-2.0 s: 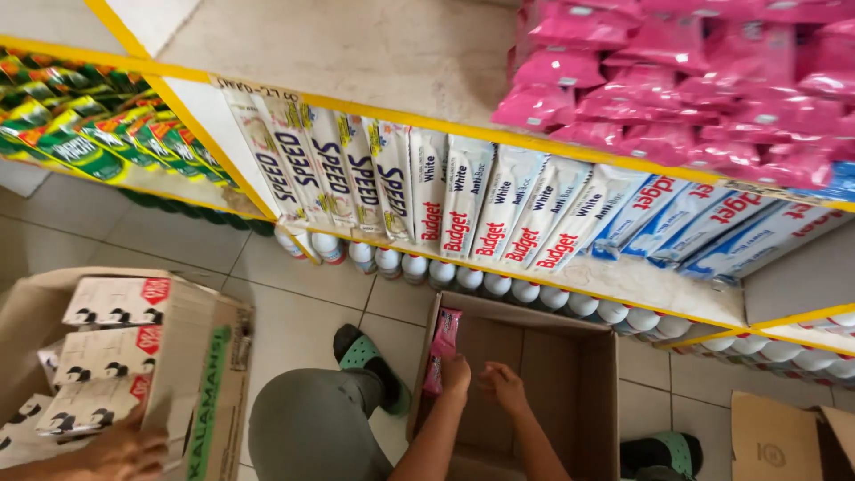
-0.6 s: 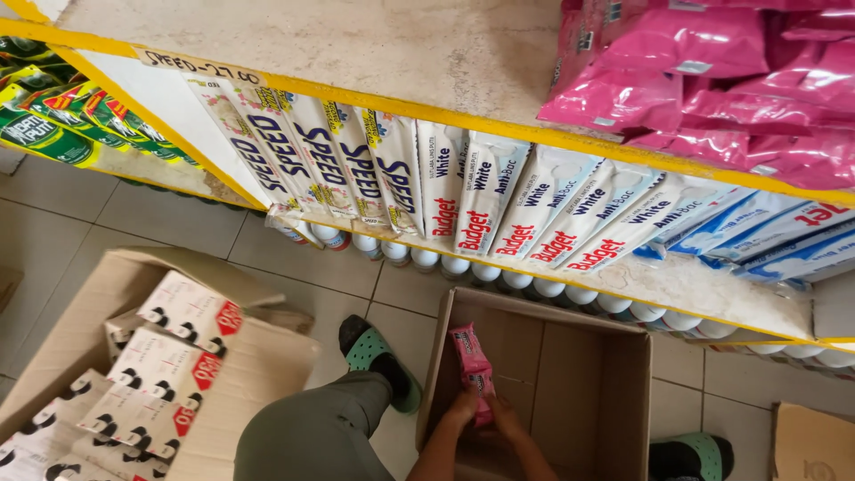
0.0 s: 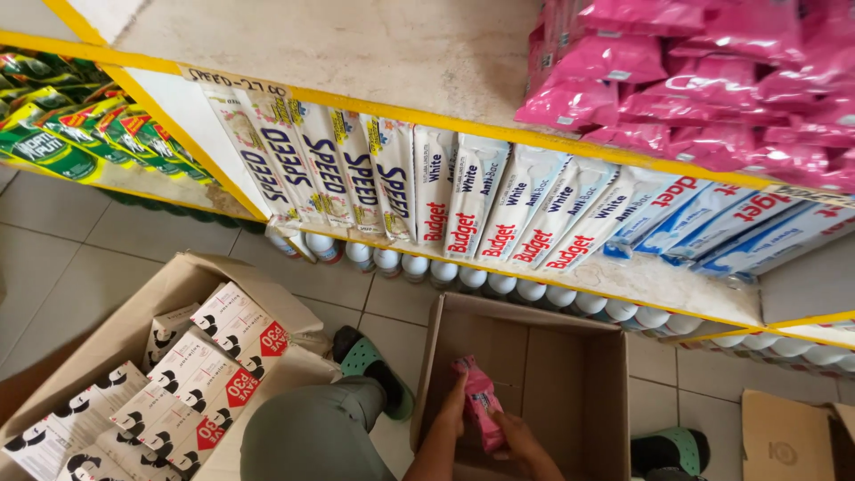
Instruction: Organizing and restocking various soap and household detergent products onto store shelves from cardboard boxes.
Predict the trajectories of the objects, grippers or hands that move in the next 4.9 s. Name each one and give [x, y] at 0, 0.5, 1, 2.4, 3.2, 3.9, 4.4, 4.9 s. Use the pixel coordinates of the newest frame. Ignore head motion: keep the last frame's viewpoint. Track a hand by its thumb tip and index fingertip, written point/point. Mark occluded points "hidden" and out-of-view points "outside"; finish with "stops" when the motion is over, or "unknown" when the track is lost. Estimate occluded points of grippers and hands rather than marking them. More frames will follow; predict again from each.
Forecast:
bunch of pink soap packets: [481, 402] [480, 352] [457, 283] outside outside outside outside outside
left hand: [467, 370]/[468, 384] [463, 338]/[475, 336] [425, 267]/[427, 246] outside outside outside outside outside

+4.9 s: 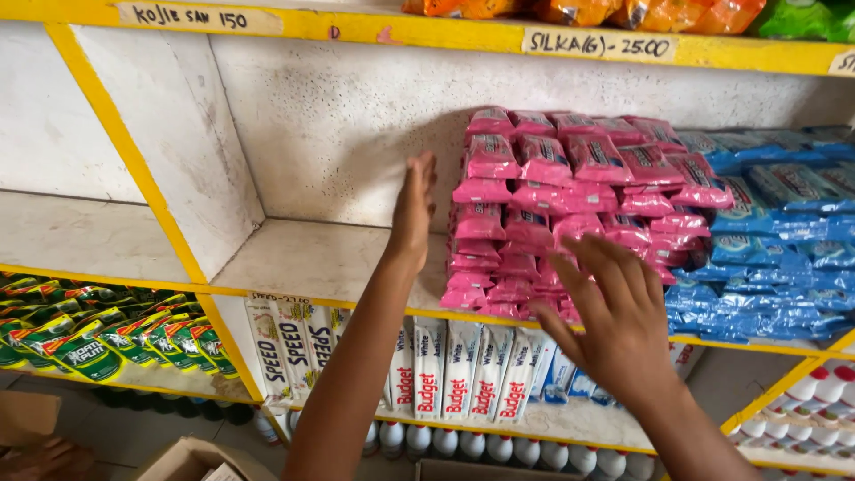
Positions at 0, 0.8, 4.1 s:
plain brown cardboard box: [494, 472] outside hidden
cardboard box of white soap cartons: [207, 464] [207, 464] outside
left hand: [412, 165]/[427, 153] [425, 442]/[424, 436] outside
right hand: [538, 304]/[556, 252] outside outside/[646, 475]

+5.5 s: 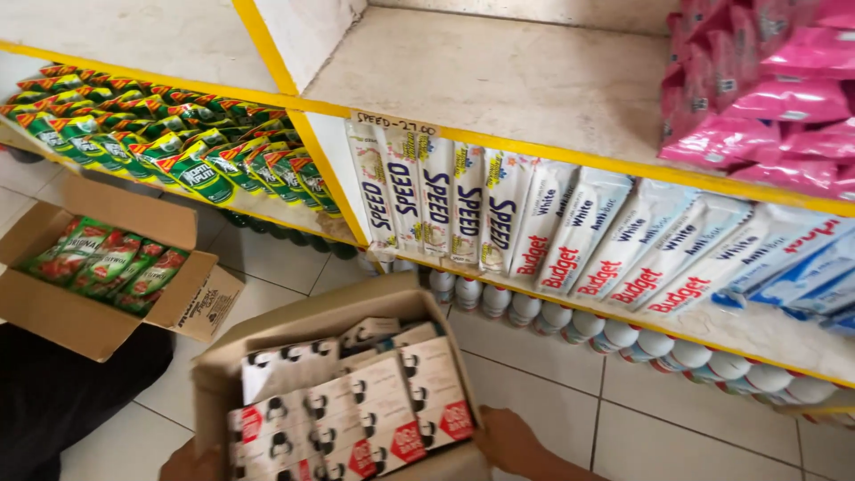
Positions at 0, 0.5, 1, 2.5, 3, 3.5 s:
cardboard box of white soap cartons: [341, 401] [513, 417] [526, 441] [653, 415] hidden hidden
left hand: [230, 437]/[224, 423] [374, 403]/[365, 381] [384, 391]/[378, 378] outside/[590, 447] outside outside
right hand: [478, 433]/[482, 423] outside [672, 474]/outside unknown

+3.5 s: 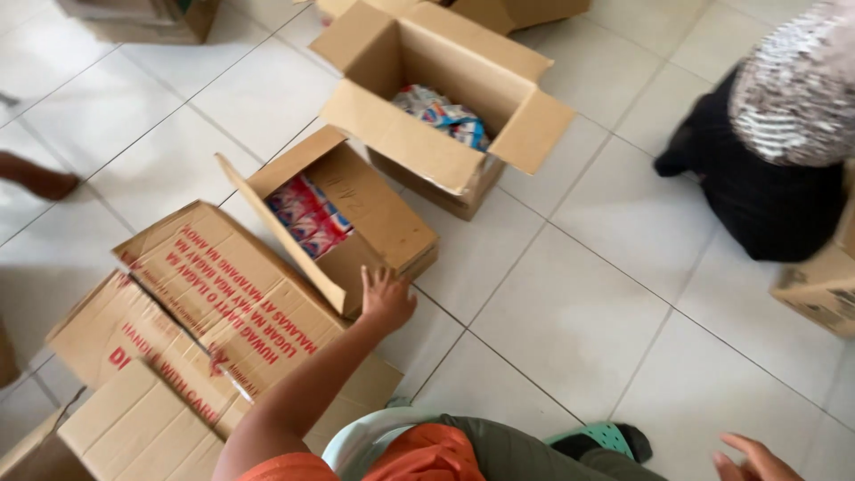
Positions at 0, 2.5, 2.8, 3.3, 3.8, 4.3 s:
cardboard box of red soap packets: [334, 220] [327, 104] [329, 88] [282, 131] stops
red-lettered Delicado box of green packets: [214, 321] [214, 321] [214, 321] [193, 287] [232, 303] [369, 330]
left hand: [414, 300]/[404, 283] [372, 175]/[352, 135] [372, 174]/[356, 161] [308, 358]/[294, 358] [375, 254]/[364, 260] [522, 299]/[516, 301]
right hand: [716, 455]/[725, 439] [608, 408]/[611, 390] [578, 379]/[585, 366] [550, 383]/[559, 366] [538, 410]/[548, 389] [527, 418]/[535, 396]

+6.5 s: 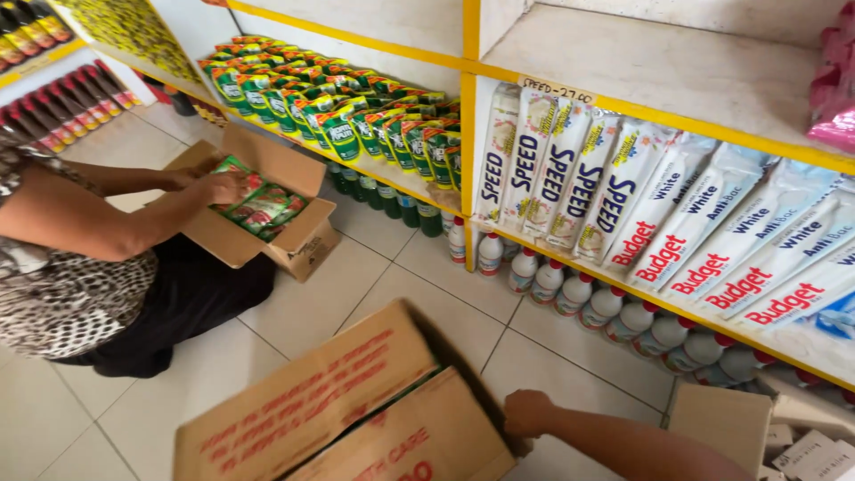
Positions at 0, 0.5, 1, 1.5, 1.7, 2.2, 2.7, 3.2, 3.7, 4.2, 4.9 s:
red-lettered Delicado box of green packets: [354, 414] [485, 382] [493, 387] [496, 401] [488, 428] [491, 447] [493, 409] [495, 399] [474, 413] [473, 396] [458, 373]
left hand: [227, 435]/[232, 432] [351, 358]/[353, 372] [362, 399]/[360, 399] [297, 416]/[330, 432] [343, 451]/[348, 465] outside [342, 455]/[316, 428] [436, 452]/[432, 417] [413, 436]/[410, 402] [321, 414]/[339, 377] [354, 379]/[347, 378]
right hand: [515, 427]/[530, 431] outside [636, 430]/[657, 425] [677, 411]/[676, 389] outside outside outside outside outside outside [522, 332]/[530, 280]

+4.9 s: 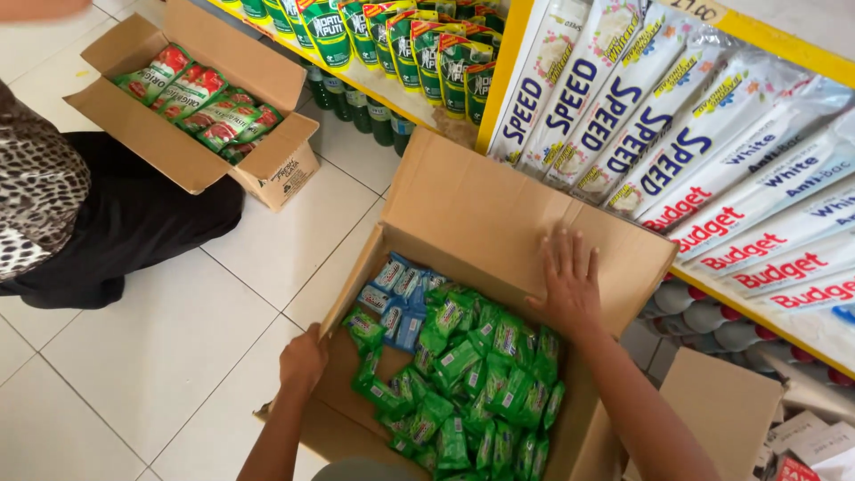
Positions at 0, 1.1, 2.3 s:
red-lettered Delicado box of green packets: [454, 341] [441, 350] [486, 346]
left hand: [327, 334]/[319, 332] [291, 382]/[287, 379] [359, 302]/[344, 310]
right hand: [528, 297]/[547, 240] [503, 291]/[500, 258] [567, 309]/[584, 287]

